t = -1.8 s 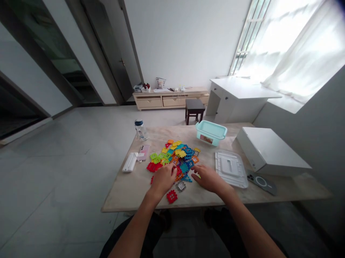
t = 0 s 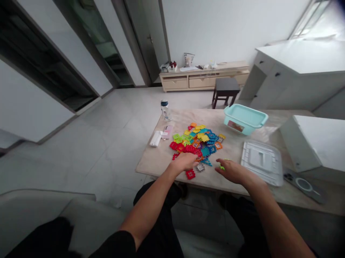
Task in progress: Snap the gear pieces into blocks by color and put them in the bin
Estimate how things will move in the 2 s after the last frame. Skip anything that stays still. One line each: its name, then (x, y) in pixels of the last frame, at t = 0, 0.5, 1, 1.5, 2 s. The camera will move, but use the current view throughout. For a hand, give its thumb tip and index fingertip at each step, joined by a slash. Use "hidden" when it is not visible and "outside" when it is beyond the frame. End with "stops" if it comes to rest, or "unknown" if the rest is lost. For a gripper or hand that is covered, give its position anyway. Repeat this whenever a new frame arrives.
left hand: (198, 165)/(196, 163) (200, 165)/(198, 164) (176, 139)/(177, 134) (176, 139)/(173, 137) (177, 134)/(176, 135)
right hand: (216, 168)/(214, 162) (221, 170)/(221, 167) (223, 169)/(222, 167) (221, 169)/(220, 166) (222, 164)/(221, 159)

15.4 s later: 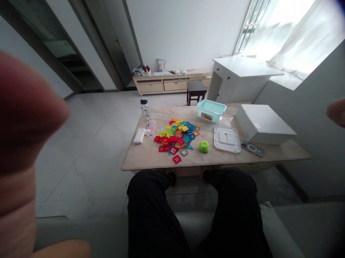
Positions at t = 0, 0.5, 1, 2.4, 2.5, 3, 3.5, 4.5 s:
stack of lime green gear pieces: hidden hidden hidden hidden hidden (171, 133) (198, 131) (212, 139)

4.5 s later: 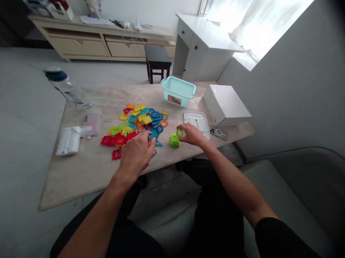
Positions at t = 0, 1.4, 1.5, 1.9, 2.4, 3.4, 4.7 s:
stack of lime green gear pieces: (181, 133) (172, 141) (172, 141) (172, 139) (165, 134) (145, 132) (161, 136)
left hand: (153, 139)/(150, 136) (150, 142)/(148, 143) (151, 142)/(148, 143) (149, 142)/(146, 143) (159, 134)/(157, 139) (146, 131)/(142, 127) (160, 136)/(158, 132)
right hand: (179, 137)/(176, 129) (174, 148)/(170, 139) (174, 147)/(171, 140) (174, 145)/(172, 139) (160, 142)/(159, 128) (163, 162)/(159, 162) (164, 133)/(162, 125)

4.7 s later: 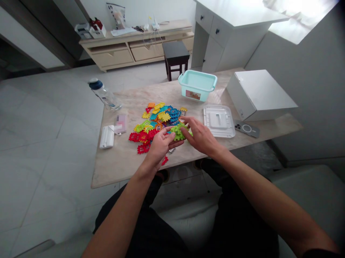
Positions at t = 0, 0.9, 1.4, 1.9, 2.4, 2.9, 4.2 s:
left hand: (178, 132)/(176, 128) (178, 129)/(173, 126) (182, 133)/(175, 127) (180, 131)/(177, 128) (176, 128)/(178, 134) (176, 129)/(177, 138) (184, 146)/(180, 128)
right hand: (182, 129)/(180, 121) (180, 130)/(185, 126) (178, 129)/(184, 128) (178, 141)/(176, 124) (180, 139)/(175, 127) (181, 142)/(174, 132) (180, 143)/(175, 129)

